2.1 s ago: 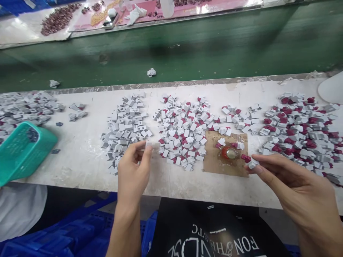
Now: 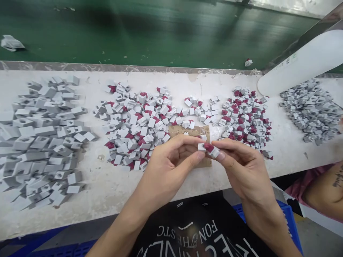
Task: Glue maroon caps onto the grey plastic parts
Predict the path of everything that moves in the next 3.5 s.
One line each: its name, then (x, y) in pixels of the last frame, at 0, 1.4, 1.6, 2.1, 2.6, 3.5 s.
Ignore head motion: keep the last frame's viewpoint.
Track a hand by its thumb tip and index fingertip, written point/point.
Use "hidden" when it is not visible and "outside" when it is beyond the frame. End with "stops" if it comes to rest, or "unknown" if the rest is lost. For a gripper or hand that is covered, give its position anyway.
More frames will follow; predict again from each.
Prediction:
grey plastic part with maroon cap: (212, 150) (198, 74) (191, 96) (207, 159) (213, 164) (200, 155)
small grey plastic part: hidden hidden hidden hidden (68, 187) (129, 178)
left hand: (209, 152)/(209, 147) (183, 60)/(179, 66) (205, 103)/(195, 99) (110, 167)/(113, 161) (70, 202)/(70, 191) (129, 182)/(127, 175)
right hand: (215, 152)/(211, 145) (194, 77)/(196, 70) (190, 111)/(189, 96) (209, 165)/(206, 156) (215, 164)/(215, 158) (206, 158)/(202, 159)

